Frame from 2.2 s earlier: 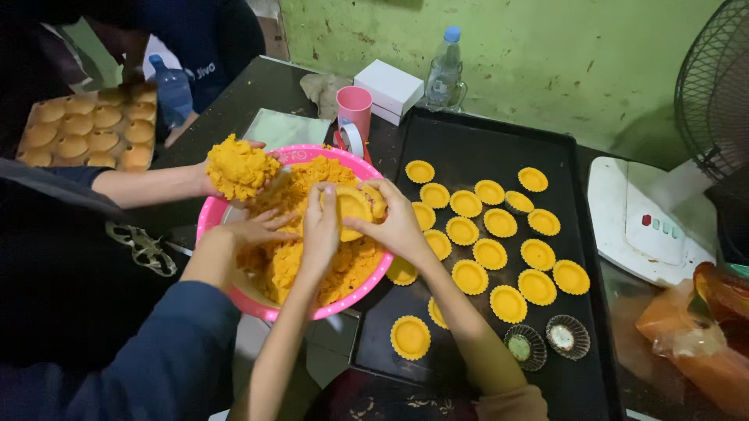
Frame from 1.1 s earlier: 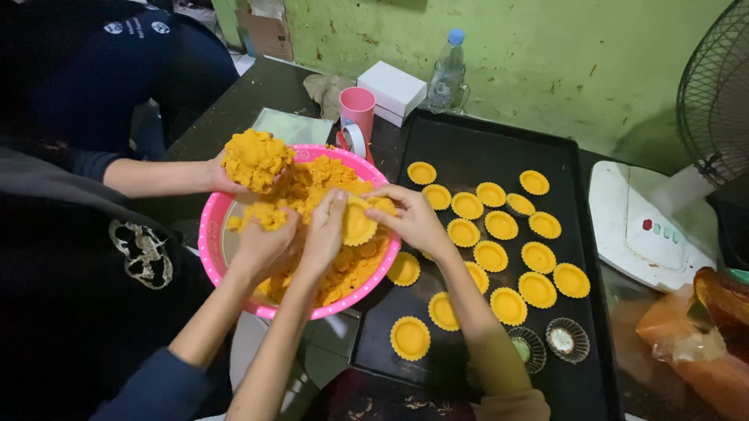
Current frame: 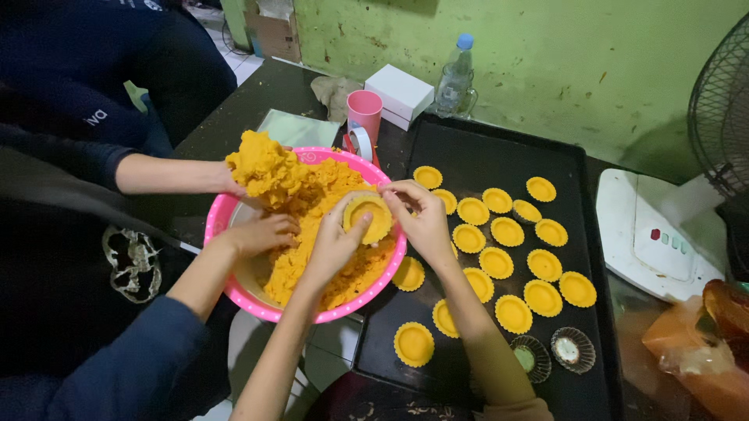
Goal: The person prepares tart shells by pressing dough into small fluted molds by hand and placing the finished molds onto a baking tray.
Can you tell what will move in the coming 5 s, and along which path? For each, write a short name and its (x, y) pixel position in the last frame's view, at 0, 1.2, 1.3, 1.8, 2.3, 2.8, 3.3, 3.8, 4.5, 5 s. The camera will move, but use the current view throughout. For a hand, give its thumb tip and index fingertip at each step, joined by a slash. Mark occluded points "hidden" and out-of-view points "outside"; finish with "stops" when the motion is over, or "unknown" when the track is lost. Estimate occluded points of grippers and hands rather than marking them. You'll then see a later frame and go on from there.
fluted metal tart mold: (367, 219) (377, 228) (377, 223) (378, 231) (377, 224) (377, 233) (374, 227) (363, 225) (381, 264) (366, 227)
left hand: (370, 212)/(375, 195) (365, 217)/(372, 208) (366, 214)/(369, 198) (365, 218)/(373, 207) (362, 218)/(364, 193) (361, 222)/(365, 189) (358, 223)/(359, 181) (359, 213)/(362, 207) (386, 259)/(391, 255) (368, 216)/(369, 206)
right hand: (384, 193)/(378, 188) (372, 210)/(376, 204) (374, 205)/(378, 199) (373, 213)/(377, 204) (375, 208)/(379, 202) (370, 219)/(378, 210) (375, 212)/(380, 205) (361, 245)/(360, 192) (379, 250)/(375, 241) (389, 197)/(378, 196)

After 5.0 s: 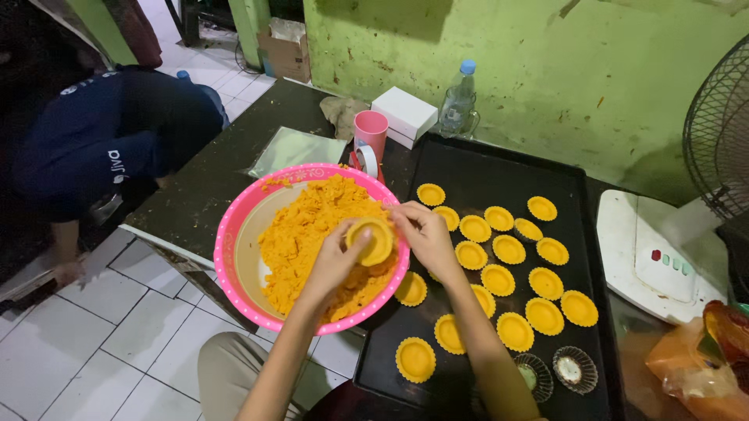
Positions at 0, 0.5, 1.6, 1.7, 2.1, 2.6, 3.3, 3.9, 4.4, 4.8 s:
fluted metal tart mold: (370, 241) (356, 244) (359, 245) (361, 242) (357, 246) (362, 253) (400, 242) (504, 344) (488, 354) (488, 354)
fluted metal tart mold: (532, 378) (532, 378) (532, 378) (532, 378) (532, 378) (532, 378) (532, 378) (532, 381) (532, 383) (411, 292)
left hand: (372, 231)/(373, 221) (336, 217)/(355, 229) (339, 218)/(360, 223) (342, 219)/(363, 219) (332, 221)/(343, 226) (342, 223)/(362, 234) (336, 230)/(367, 222) (359, 277)/(365, 256) (351, 269)/(356, 254) (326, 258)/(352, 246)
right hand: (392, 212)/(382, 211) (362, 254)/(363, 229) (370, 235)/(369, 229) (375, 224)/(372, 229) (360, 260)/(363, 228) (381, 213)/(371, 233) (380, 263)/(377, 224) (485, 365)/(493, 317) (527, 404)/(534, 348) (396, 324)/(395, 260)

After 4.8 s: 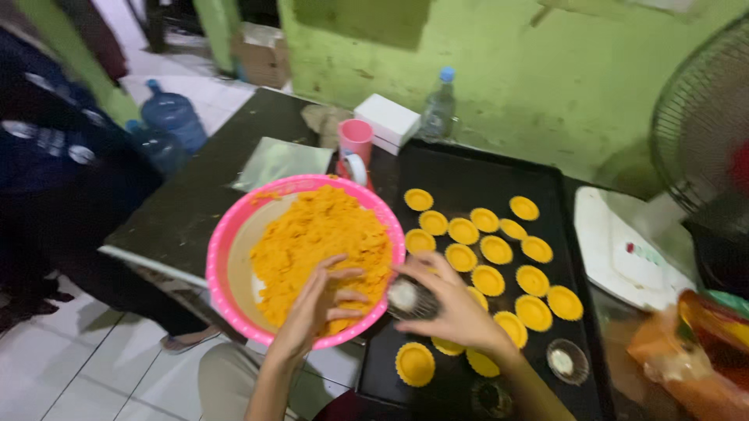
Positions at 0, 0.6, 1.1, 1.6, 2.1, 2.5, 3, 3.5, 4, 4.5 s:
fluted metal tart mold: (410, 297) (247, 253) (258, 254) (233, 255) (241, 254) (246, 255) (263, 258) (269, 223) (277, 208) (276, 213)
small lump of yellow dough: hidden hidden (330, 323) (292, 279) (304, 278) (323, 262) (327, 250) (262, 216) (276, 203) (278, 212)
left hand: (323, 269)/(347, 255) (228, 251)/(232, 237) (242, 246)/(241, 232) (218, 254)/(221, 237) (224, 253)/(226, 237) (233, 252)/(236, 237) (248, 241)/(253, 232) (260, 197)/(275, 206) (258, 188)/(262, 186) (270, 198)/(275, 189)
right hand: (396, 330)/(392, 266) (306, 283)/(310, 269) (311, 331)/(320, 334) (280, 290)/(274, 276) (297, 288)/(281, 274) (319, 234)/(299, 243) (307, 236)/(318, 261) (271, 222)/(255, 206) (292, 190)/(282, 182) (297, 186)/(288, 187)

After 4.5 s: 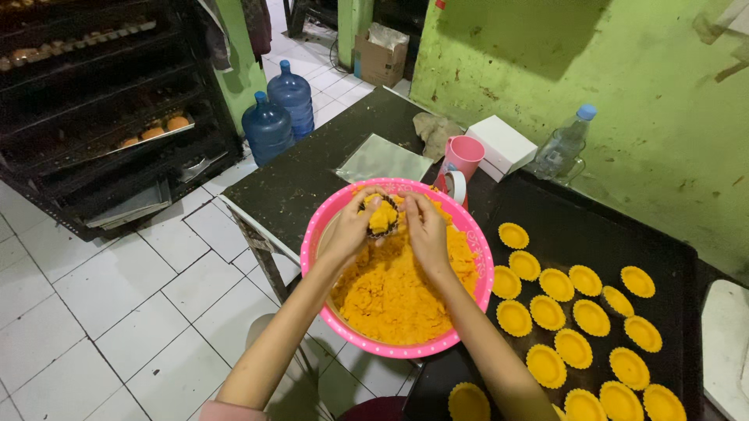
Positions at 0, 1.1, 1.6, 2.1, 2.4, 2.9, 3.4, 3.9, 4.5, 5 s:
fluted metal tart mold: (380, 216) (390, 219) (389, 221) (391, 224) (394, 224) (392, 227) stops
small lump of yellow dough: (382, 215) (390, 217) (389, 220) (391, 224) (394, 224) (392, 227) stops
left hand: (378, 200)/(384, 192) (380, 211)/(383, 202) (382, 212)/(379, 205) (382, 211)/(380, 200) (393, 220)/(392, 200) (390, 220)/(393, 204) (387, 220)/(387, 211) (387, 221)/(392, 214) (382, 221)/(382, 209) (390, 221)/(385, 185)
right hand: (409, 197)/(398, 194) (385, 213)/(392, 212) (395, 212)/(396, 219) (391, 215)/(398, 215) (392, 210)/(394, 213) (390, 213)/(401, 217) (390, 219)/(399, 214) (391, 218)/(397, 214) (388, 218)/(395, 211) (389, 225)/(398, 216)

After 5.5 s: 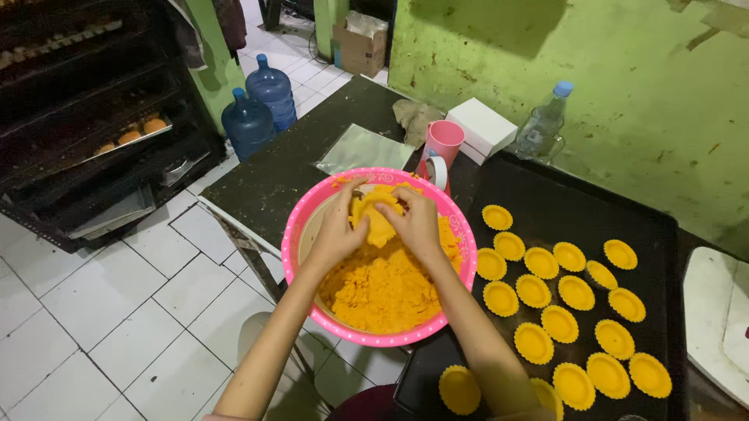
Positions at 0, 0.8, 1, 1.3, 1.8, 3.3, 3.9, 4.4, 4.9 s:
fluted metal tart mold: (378, 218) (378, 222) (377, 217) (378, 225) (375, 217) (375, 227) (370, 241) (374, 236) (367, 228)
small lump of yellow dough: (378, 218) (378, 222) (377, 217) (378, 225) (375, 217) (375, 227) (370, 241) (374, 236) (367, 228)
left hand: (368, 216)/(369, 173) (370, 216)/(374, 180) (365, 211)/(366, 175) (373, 220)/(373, 180) (366, 215)/(369, 176) (377, 229)/(374, 188) (373, 233)/(374, 227) (379, 229)/(380, 218) (365, 192)/(380, 214)
right hand: (378, 206)/(387, 205) (372, 216)/(385, 205) (375, 208)/(387, 198) (374, 214)/(382, 199) (377, 209)/(384, 200) (369, 217)/(377, 204) (378, 240)/(374, 200) (396, 193)/(388, 200) (362, 235)/(364, 203)

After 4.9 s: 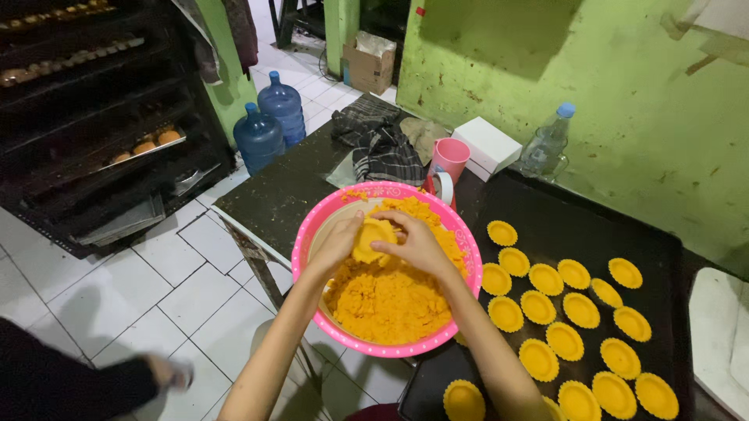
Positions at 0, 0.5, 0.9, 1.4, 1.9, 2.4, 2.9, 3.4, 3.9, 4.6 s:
fluted metal tart mold: (374, 240) (379, 251) (373, 237) (372, 236) (371, 235) (374, 229) (372, 224) (376, 231) (383, 231) (371, 248)
small lump of yellow dough: (374, 240) (379, 251) (373, 237) (372, 236) (371, 235) (374, 229) (372, 224) (376, 231) (383, 231) (371, 248)
left hand: (374, 205)/(387, 227) (387, 221)/(397, 227) (363, 210)/(375, 223) (364, 209)/(378, 210) (362, 208)/(373, 225) (376, 213)/(382, 209) (380, 224)/(378, 201) (364, 204)/(377, 202) (354, 209)/(360, 199) (216, 225)/(216, 214)
right hand: (370, 247)/(373, 216) (399, 210)/(392, 226) (370, 246)/(376, 214) (406, 203)/(396, 216) (373, 233)/(374, 214) (395, 219)/(393, 218) (377, 219)/(382, 206) (379, 225)/(386, 217) (386, 221)/(390, 218) (371, 236)/(374, 231)

